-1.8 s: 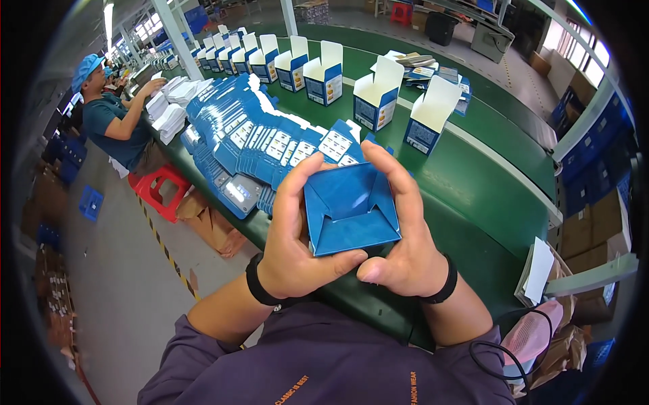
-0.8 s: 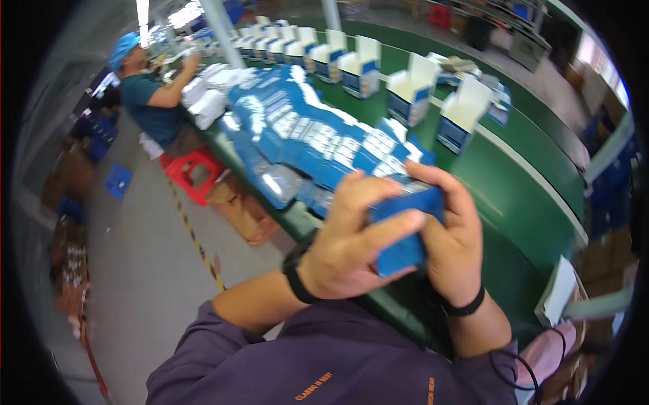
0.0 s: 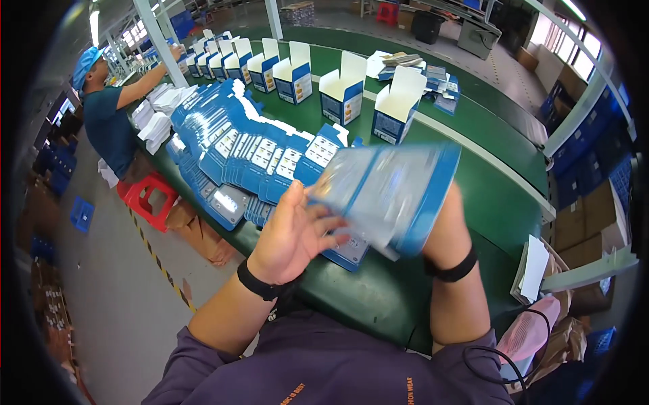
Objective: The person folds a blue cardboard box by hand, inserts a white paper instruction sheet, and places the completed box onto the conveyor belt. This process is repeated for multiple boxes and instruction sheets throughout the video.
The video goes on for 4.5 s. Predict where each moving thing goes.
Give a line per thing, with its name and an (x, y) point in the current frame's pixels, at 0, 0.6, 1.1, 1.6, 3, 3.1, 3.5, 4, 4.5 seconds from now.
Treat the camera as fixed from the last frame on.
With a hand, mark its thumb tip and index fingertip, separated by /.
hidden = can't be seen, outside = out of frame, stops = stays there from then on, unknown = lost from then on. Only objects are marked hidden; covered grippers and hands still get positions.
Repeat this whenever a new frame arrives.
blue cardboard box: (385, 197) (452, 132) (422, 119) stops
blue cardboard box: (322, 162) (350, 194) (349, 190) (334, 227) (320, 235) (431, 197) (486, 159) (471, 148) (471, 148)
thin white strip: hidden hidden hidden (354, 229) (354, 229) (354, 229) (354, 229) (391, 268) (578, 237)
left hand: (296, 186)/(323, 181) (344, 243)/(340, 199) (361, 230)/(321, 165) (319, 259)/(284, 171) (333, 239)/(316, 186) (339, 239)/(322, 194) (340, 252)/(336, 243) (341, 256)/(341, 254) (341, 274)/(341, 271)
right hand: (403, 189)/(402, 159) (421, 156)/(437, 143) (348, 209)/(373, 187) (356, 264)/(377, 177) (393, 229)/(377, 189) (454, 181)/(445, 162) (505, 166)/(503, 169) (364, 252)/(360, 237) (564, 222)/(561, 216)

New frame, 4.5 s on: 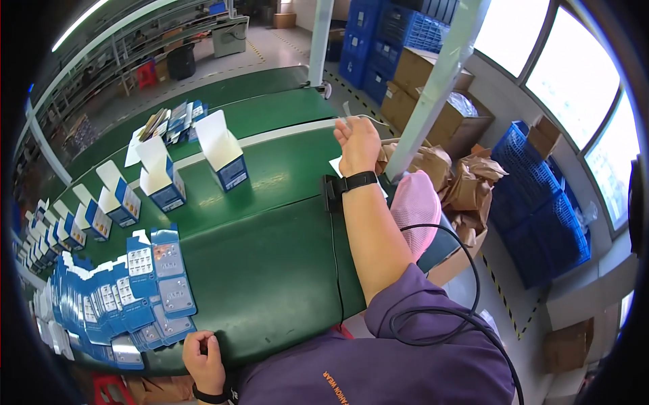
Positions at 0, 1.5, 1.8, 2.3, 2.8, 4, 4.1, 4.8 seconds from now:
blue cardboard box: (162, 271) (162, 271) (162, 271) (162, 271) (159, 273) (163, 296) (163, 298) (125, 344)
left hand: (209, 338)/(208, 336) (229, 329)/(226, 327) (228, 328)/(225, 325) (226, 330)/(224, 328) (188, 309)/(174, 296) (159, 296)/(129, 284) (158, 298)/(128, 286) (197, 337)/(125, 302)
right hand: (340, 119)/(335, 116) (395, 345)/(370, 378) (402, 326)/(382, 367) (417, 314)/(403, 366) (171, 244)/(166, 210) (170, 263)/(143, 232) (170, 263)/(142, 233) (186, 365)/(139, 340)

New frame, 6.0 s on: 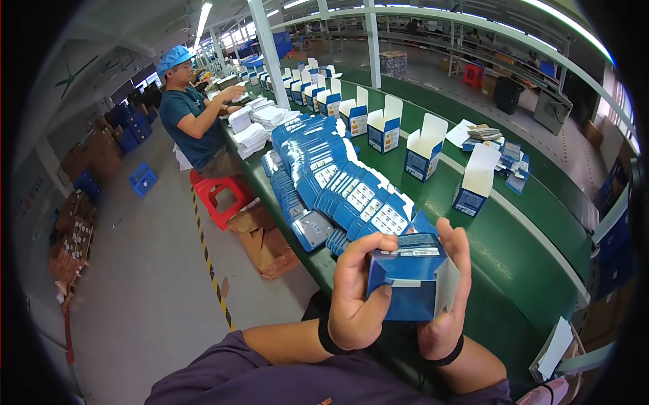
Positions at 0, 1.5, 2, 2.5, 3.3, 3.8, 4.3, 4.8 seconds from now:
blue cardboard box: (410, 279) (514, 212) stops
blue cardboard box: (393, 223) (393, 223) (426, 254) (535, 314) (557, 364) (529, 348) (505, 287) (522, 225)
left hand: (383, 292)/(382, 240) (393, 277)/(403, 235) (393, 281)/(394, 232) (418, 315)/(419, 249) (397, 295)/(396, 254) (430, 306)/(438, 281) (394, 241)/(411, 242) (397, 284)/(405, 243)
right hand: (436, 299)/(448, 232) (522, 212)/(534, 211) (424, 245)/(439, 223) (420, 295)/(469, 261) (448, 306)/(456, 259) (449, 294)/(452, 283) (470, 268)/(468, 241) (521, 229)/(535, 222)

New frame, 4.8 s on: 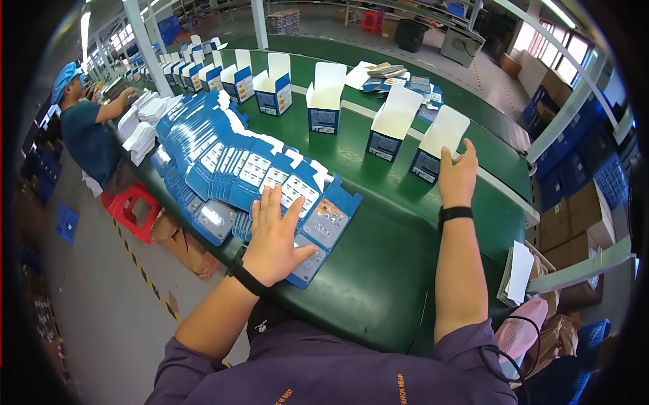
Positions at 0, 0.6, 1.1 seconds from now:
left hand: (309, 246)/(300, 199) (313, 248)/(296, 196) (331, 245)/(291, 185)
right hand: (441, 153)/(456, 144) (336, 215)/(348, 185) (335, 223)/(356, 189)

